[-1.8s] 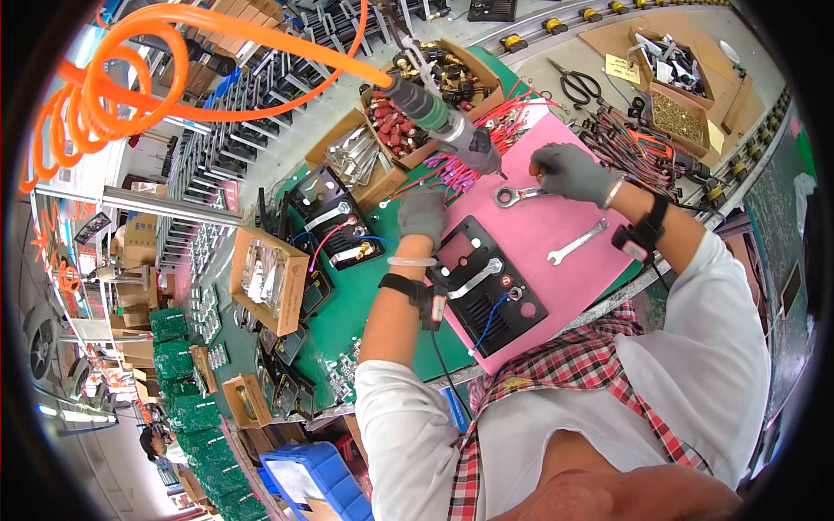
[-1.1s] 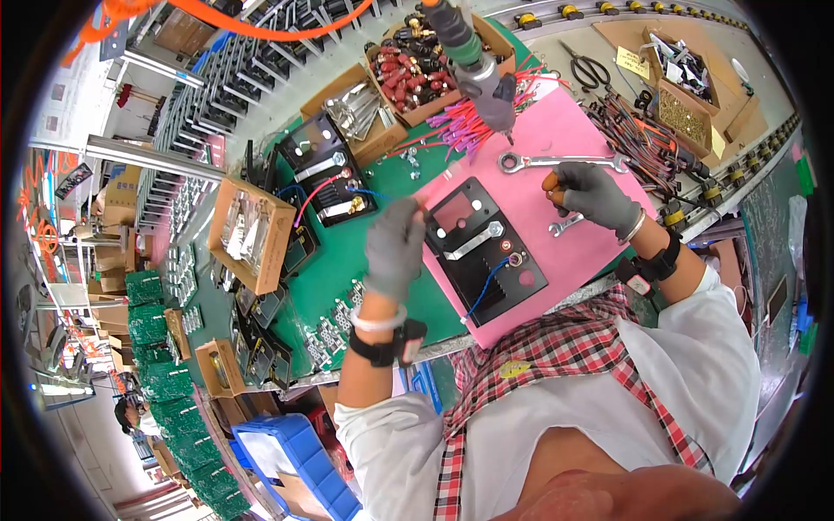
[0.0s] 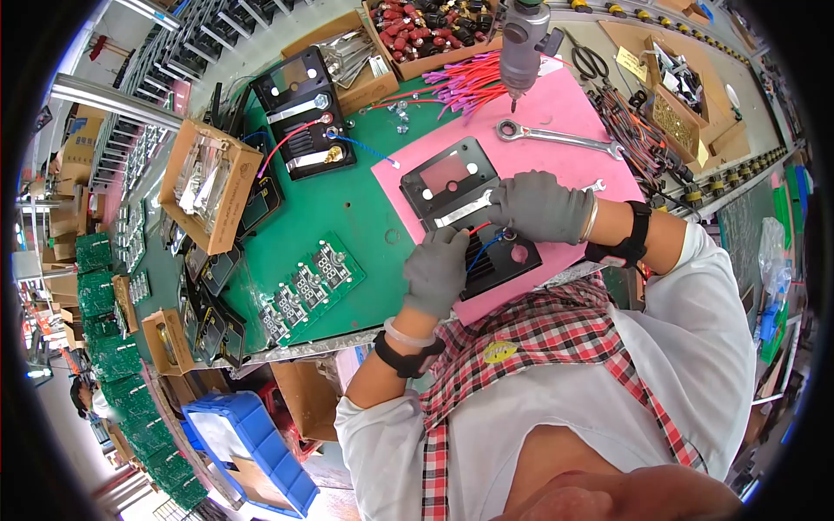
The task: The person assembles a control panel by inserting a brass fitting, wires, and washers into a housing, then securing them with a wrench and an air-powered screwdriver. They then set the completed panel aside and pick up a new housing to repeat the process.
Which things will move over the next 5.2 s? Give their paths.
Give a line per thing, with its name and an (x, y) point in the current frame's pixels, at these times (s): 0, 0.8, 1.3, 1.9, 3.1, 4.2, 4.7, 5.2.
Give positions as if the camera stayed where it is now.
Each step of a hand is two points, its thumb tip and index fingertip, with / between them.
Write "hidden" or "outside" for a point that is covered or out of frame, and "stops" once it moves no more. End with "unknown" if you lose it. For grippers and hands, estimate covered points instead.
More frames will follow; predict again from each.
small open-end wrench: (586, 189) (586, 189) (586, 189) (586, 189) (565, 202) (515, 208) stops
left hand: (459, 246)/(464, 235) (462, 243)/(464, 239) (461, 244)/(466, 235) (461, 244)/(465, 236) (468, 247)/(482, 223) (479, 239)/(486, 222) stops
right hand: (510, 224)/(507, 215) (505, 218)/(510, 202) (513, 230)/(511, 214) (509, 221)/(504, 210) (562, 202)/(558, 186) (525, 203)/(526, 197) (517, 202)/(518, 195) (515, 200)/(507, 192)

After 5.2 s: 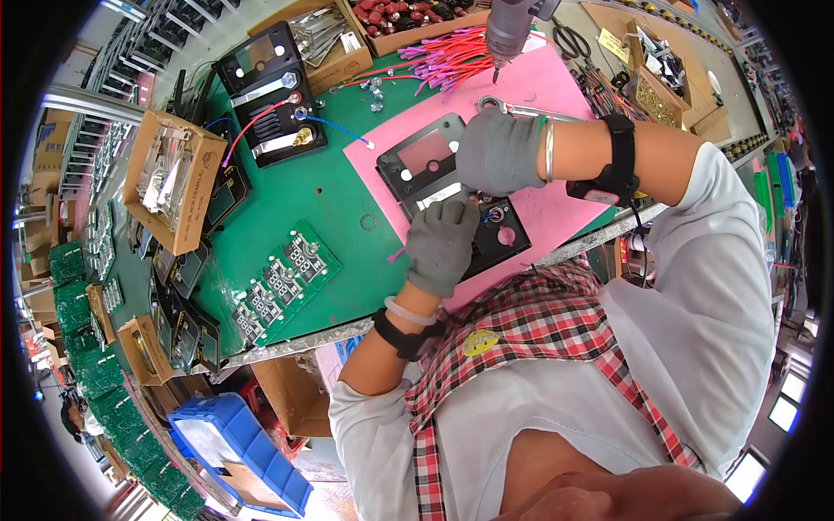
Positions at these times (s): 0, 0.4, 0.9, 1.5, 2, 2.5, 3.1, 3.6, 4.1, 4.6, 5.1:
small open-end wrench: (497, 188) (495, 188) (502, 189) (501, 195) (506, 201) (564, 159) stops
brass fitting with black body: hidden hidden hidden hidden hidden hidden hidden hidden (562, 121) (521, 202) (502, 202)
left hand: (466, 222)/(470, 203) (463, 220)/(473, 200) (462, 217)/(472, 201) (464, 216)/(471, 203) (462, 221)/(471, 203) (466, 224)/(474, 201) (463, 224)/(473, 201) (465, 226)/(473, 200) (525, 212)/(508, 168) (530, 213)/(518, 173) (480, 202)/(503, 192)
right hand: (501, 180)/(493, 171) (512, 184)/(510, 178) (508, 187)/(507, 176) (502, 197)/(509, 186) (505, 204)/(516, 200) (554, 104)/(544, 93) outside outside (585, 131)/(557, 120) (534, 169)/(533, 145) (520, 151)/(517, 113)

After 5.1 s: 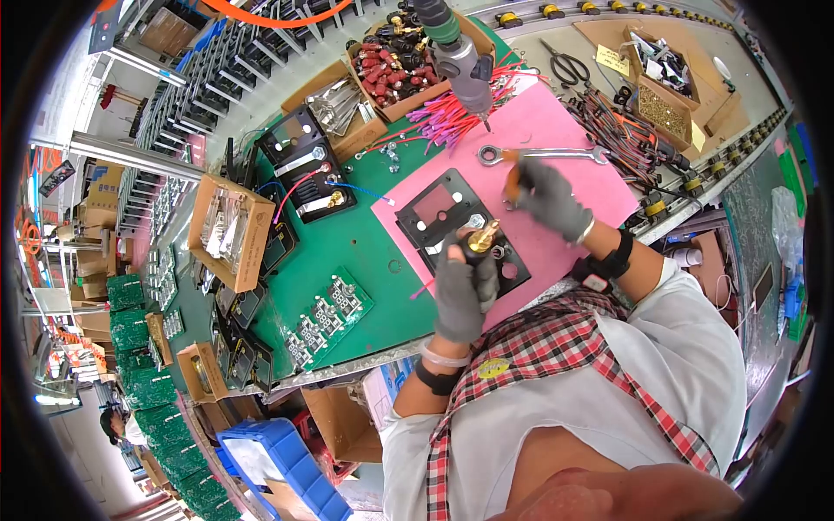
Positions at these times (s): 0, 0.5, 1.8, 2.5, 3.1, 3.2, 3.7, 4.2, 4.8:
right hand: (513, 193)/(506, 159) (511, 191)/(508, 170) (508, 193)/(496, 158) (502, 193)/(490, 160) (481, 232)/(468, 186) (474, 235)/(463, 192) (481, 238)/(455, 195) (476, 239)/(452, 192) (492, 242)/(476, 223)

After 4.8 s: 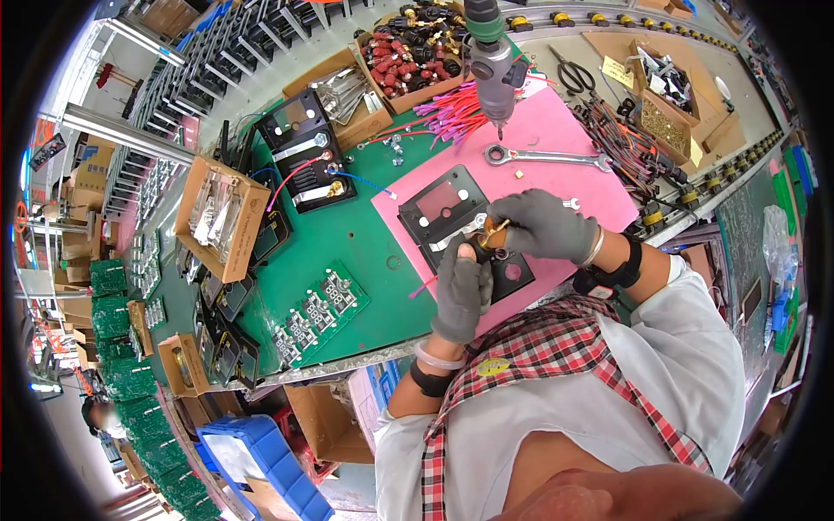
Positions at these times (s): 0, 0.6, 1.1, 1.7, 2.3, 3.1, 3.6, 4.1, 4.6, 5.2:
black panel housing with blue wire: (465, 236) (465, 236) (465, 236) (465, 236) (465, 236) (465, 236) (467, 244) (457, 285) (447, 273) (452, 265)
brass fitting with black body: (483, 242) (488, 243) (478, 241) (489, 240) (478, 253) (471, 268) (502, 336) (499, 313) (494, 306) (489, 301)
brass hex nut: hidden hidden (491, 231) (503, 231) (506, 205) (508, 180) stops
black plastic bushing: hidden hidden hidden hidden hidden (534, 215) (540, 222) (546, 229) stops
left hand: (463, 242)/(484, 244) (472, 241)/(487, 250) (451, 239)/(478, 252) (469, 236)/(489, 252) (450, 246)/(482, 270) (444, 259)/(476, 271) (489, 324)/(493, 357) (488, 314)/(497, 326) (468, 313)/(488, 324) (478, 327)/(493, 307)
right hand: (502, 242)/(487, 221) (514, 249)/(490, 224) (515, 202)/(501, 167) (507, 238)/(494, 224) (507, 190)/(497, 177) (540, 228)/(533, 207) (511, 249)/(497, 212) (501, 290)/(483, 266) (503, 286)/(493, 270) (497, 286)/(491, 257)

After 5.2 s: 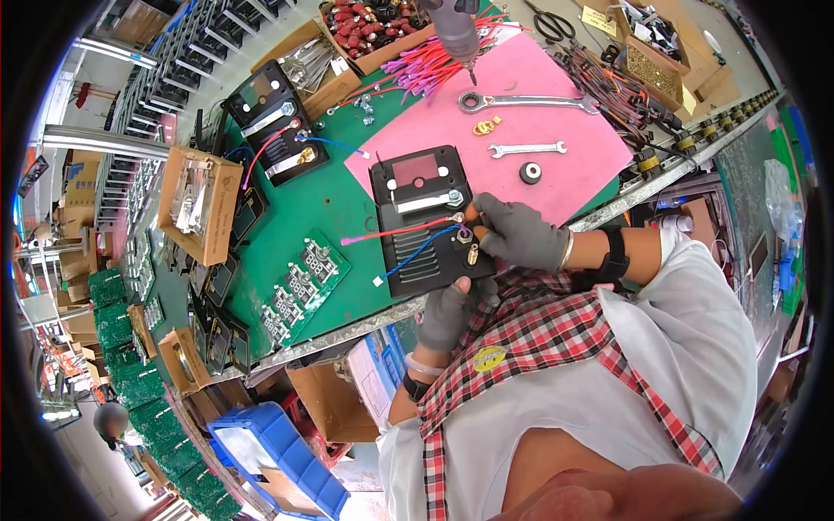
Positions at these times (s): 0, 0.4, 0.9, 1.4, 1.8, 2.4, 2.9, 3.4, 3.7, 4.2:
brass fitting with black body: (473, 254) (479, 239) stops
brass hex nut: (486, 126) (486, 126) (486, 126) (486, 126) (486, 126) (486, 126) (486, 126) (480, 146) (476, 241) (474, 241)
black plastic bushing: (530, 172) (528, 173) (471, 227) (471, 234) (471, 236) (472, 244) stops
left hand: (462, 283)/(480, 262) (473, 260)/(488, 236) (474, 263)/(490, 236) (474, 262)/(489, 236) (475, 263)/(488, 239) (478, 261)/(488, 242) (471, 260)/(497, 245) (475, 262)/(492, 243) (473, 260)/(500, 249) (476, 261)/(490, 241)
right hand: (481, 237)/(472, 207) (538, 188)/(530, 175) (498, 242)/(473, 237) (508, 250)/(469, 244) (506, 250)/(473, 244) (488, 244)/(463, 232) (493, 161)/(489, 147) (492, 159)/(482, 145) (487, 239)/(480, 228) (486, 247)/(479, 230)

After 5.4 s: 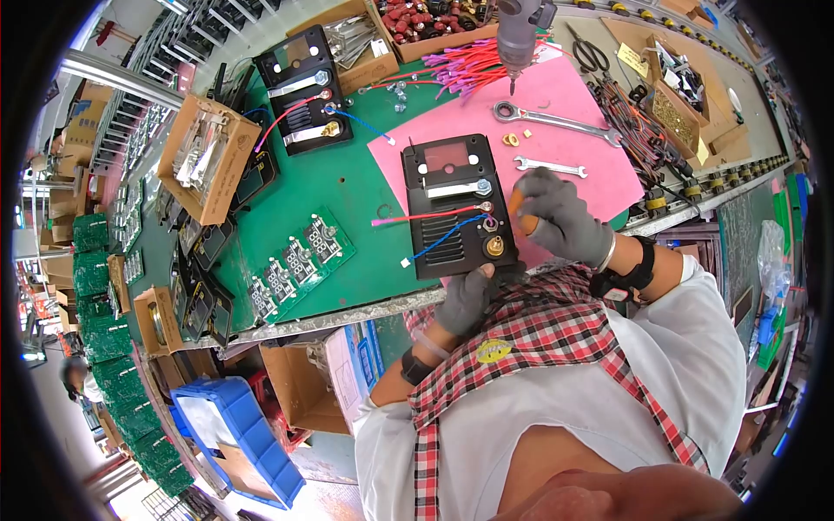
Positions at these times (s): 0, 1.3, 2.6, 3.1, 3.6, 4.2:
black panel housing with blue wire: (456, 206) (456, 206) (454, 203) (443, 184) stops
large ratchet wrench: (558, 121) (558, 121) (561, 121) (574, 209) (561, 202) (559, 201)
brass fitting with black body: (494, 246) (492, 246) (503, 225) stops
brass hex nut: (494, 246) (494, 246) (494, 246) (512, 224) (503, 224) (503, 226)
left hand: (489, 265)/(505, 246) (488, 266)/(505, 245) (420, 247)/(423, 236) (443, 239)/(429, 218) (438, 228)/(425, 214) (427, 226)/(422, 221)
right hand: (518, 239)/(511, 222) (507, 237)/(508, 224) (556, 121)/(554, 112) (559, 218)/(549, 206) (543, 215)/(550, 209) (542, 215)/(549, 207)

